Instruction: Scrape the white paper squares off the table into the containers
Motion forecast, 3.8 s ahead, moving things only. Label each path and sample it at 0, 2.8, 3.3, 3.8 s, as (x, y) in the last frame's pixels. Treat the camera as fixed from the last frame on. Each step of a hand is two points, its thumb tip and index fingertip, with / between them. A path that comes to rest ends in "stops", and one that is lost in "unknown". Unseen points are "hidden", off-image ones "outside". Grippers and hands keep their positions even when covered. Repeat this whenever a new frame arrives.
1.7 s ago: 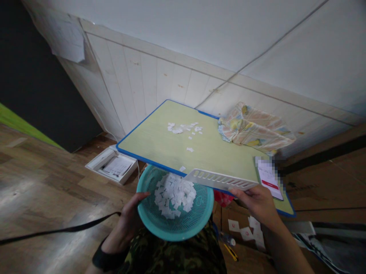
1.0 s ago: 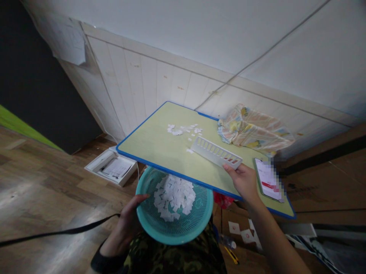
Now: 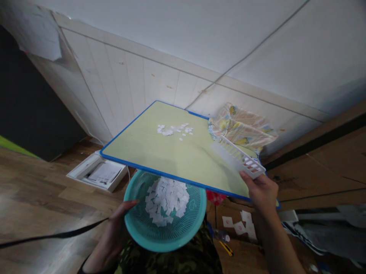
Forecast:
white slotted plastic scraper: (237, 158) (200, 144) (206, 125) (200, 122)
right hand: (240, 174)/(241, 169) (208, 141)/(205, 139) (211, 130)/(211, 128) (210, 125)/(211, 127)

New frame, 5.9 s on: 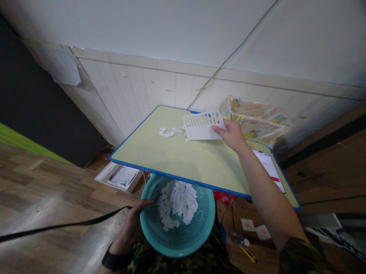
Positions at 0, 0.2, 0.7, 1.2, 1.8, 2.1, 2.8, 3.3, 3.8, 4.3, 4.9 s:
white slotted plastic scraper: (204, 126) (201, 126) (205, 126) (202, 126) (198, 128) (193, 132) (193, 133) (197, 128) (198, 130) (201, 135) (198, 145)
white paper square: (186, 140) (184, 140) (184, 140) (184, 140) (180, 142) (174, 146) (175, 148) (179, 142) (181, 149) (184, 157) (182, 171)
left hand: (154, 201)/(159, 201) (154, 202)/(157, 203) (155, 202)/(157, 202) (155, 202)/(157, 201) (156, 201)/(157, 202) (155, 201)/(156, 201) (152, 202)/(158, 195) (152, 201)/(158, 196) (152, 201)/(155, 200) (152, 201)/(155, 200) (149, 198)/(151, 199)
right hand: (213, 127)/(214, 127) (210, 128)/(211, 128) (214, 127)/(214, 127) (211, 128)/(212, 127) (206, 131)/(207, 131) (203, 133)/(204, 135) (204, 134)/(204, 135) (206, 131)/(206, 131) (208, 132)/(209, 132) (211, 135)/(211, 135) (208, 145)/(205, 142)

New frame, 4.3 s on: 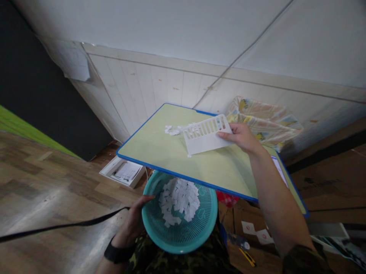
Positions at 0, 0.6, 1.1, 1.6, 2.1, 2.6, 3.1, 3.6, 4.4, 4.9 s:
teal plastic colander: (180, 209) (180, 208) (181, 209) (181, 209) (180, 209) (178, 209) (175, 209) (174, 209) (167, 205) (167, 205)
white slotted plastic scraper: (207, 135) (204, 144) (206, 146) (203, 149) (207, 126) (184, 148) (185, 149) (208, 132) (187, 125) (187, 128)
white paper square: (189, 156) (187, 170) (186, 174) hidden hidden hidden hidden hidden hidden hidden
left hand: (156, 197)/(159, 196) (153, 195)/(155, 196) (154, 194)/(160, 191) (154, 194)/(159, 194) (153, 194)/(159, 194) (153, 195)/(158, 194) (153, 196)/(158, 191) (153, 195)/(158, 190) (145, 193)/(153, 189) (145, 193)/(153, 190)
right hand: (218, 135)/(218, 134) (215, 144)/(211, 142) (218, 146)/(213, 143) (215, 148)/(210, 146) (217, 133)/(216, 128) (198, 157)/(193, 153) (202, 164)/(189, 152) (213, 142)/(214, 142) (196, 130)/(198, 132) (197, 131)/(198, 131)

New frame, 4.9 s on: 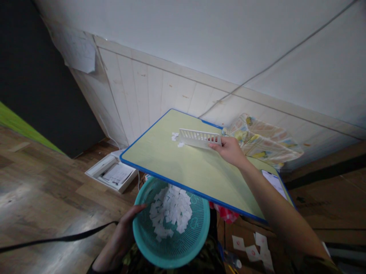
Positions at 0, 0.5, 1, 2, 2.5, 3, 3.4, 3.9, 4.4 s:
teal plastic colander: (171, 221) (172, 221) (173, 222) (174, 223) (174, 223) (175, 224) (177, 226) stops
white slotted plastic scraper: (200, 139) (206, 142) (207, 143) (217, 153) (210, 145) (220, 163) (221, 167) (219, 171) (221, 171)
white paper square: (181, 145) (181, 150) (181, 150) (192, 163) (192, 163) (192, 168) (190, 170) (188, 174) hidden
right hand: (211, 144)/(210, 144) (216, 148)/(215, 147) (217, 149)/(215, 148) (227, 157)/(226, 154) (220, 150)/(218, 148) (232, 170)/(229, 167) (233, 175)/(230, 173) (231, 179)/(228, 176) (232, 180)/(228, 176)

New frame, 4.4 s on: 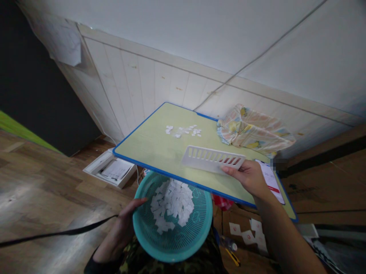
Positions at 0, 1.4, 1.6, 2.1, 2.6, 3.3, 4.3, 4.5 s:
white slotted plastic scraper: (213, 161) (208, 168) (208, 168) (211, 166) (209, 169) (209, 185) (192, 127) (184, 122)
right hand: (223, 169)/(220, 166) (220, 176)/(216, 173) (220, 176)/(217, 174) (220, 174)/(217, 170) (220, 178)/(217, 176) (219, 188)/(213, 181) (201, 131)/(199, 128) (195, 127)/(193, 125)

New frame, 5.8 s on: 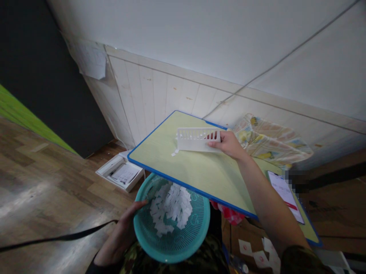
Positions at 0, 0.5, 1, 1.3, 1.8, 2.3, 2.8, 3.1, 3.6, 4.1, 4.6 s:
white slotted plastic scraper: (199, 140) (206, 143) (201, 140) (200, 142) (195, 143) (196, 143) (197, 156) (196, 157) (206, 145) (200, 158) (202, 156)
white paper square: (173, 155) (173, 155) (173, 155) (173, 155) (173, 156) (172, 156) (175, 175) (177, 179) hidden hidden hidden
white paper square: (177, 151) (183, 161) (185, 162) (185, 162) (185, 162) (185, 162) (185, 162) (185, 162) (184, 162) (182, 179) (180, 180)
left hand: (150, 203)/(155, 195) (150, 203)/(153, 203) (151, 203)/(153, 204) (151, 203)/(154, 202) (151, 203)/(156, 201) (152, 203)/(154, 204) (153, 203)/(155, 202) (152, 203)/(158, 199) (153, 204)/(157, 198) (154, 203)/(156, 202) (154, 203)/(157, 202)
right hand: (208, 144)/(207, 141) (215, 146)/(214, 142) (208, 143)/(207, 138) (210, 145)/(208, 139) (206, 148)/(204, 142) (207, 149)/(205, 143) (211, 157)/(207, 151) (210, 158)/(205, 153) (218, 149)/(215, 144) (214, 158)/(209, 153) (215, 157)/(210, 151)

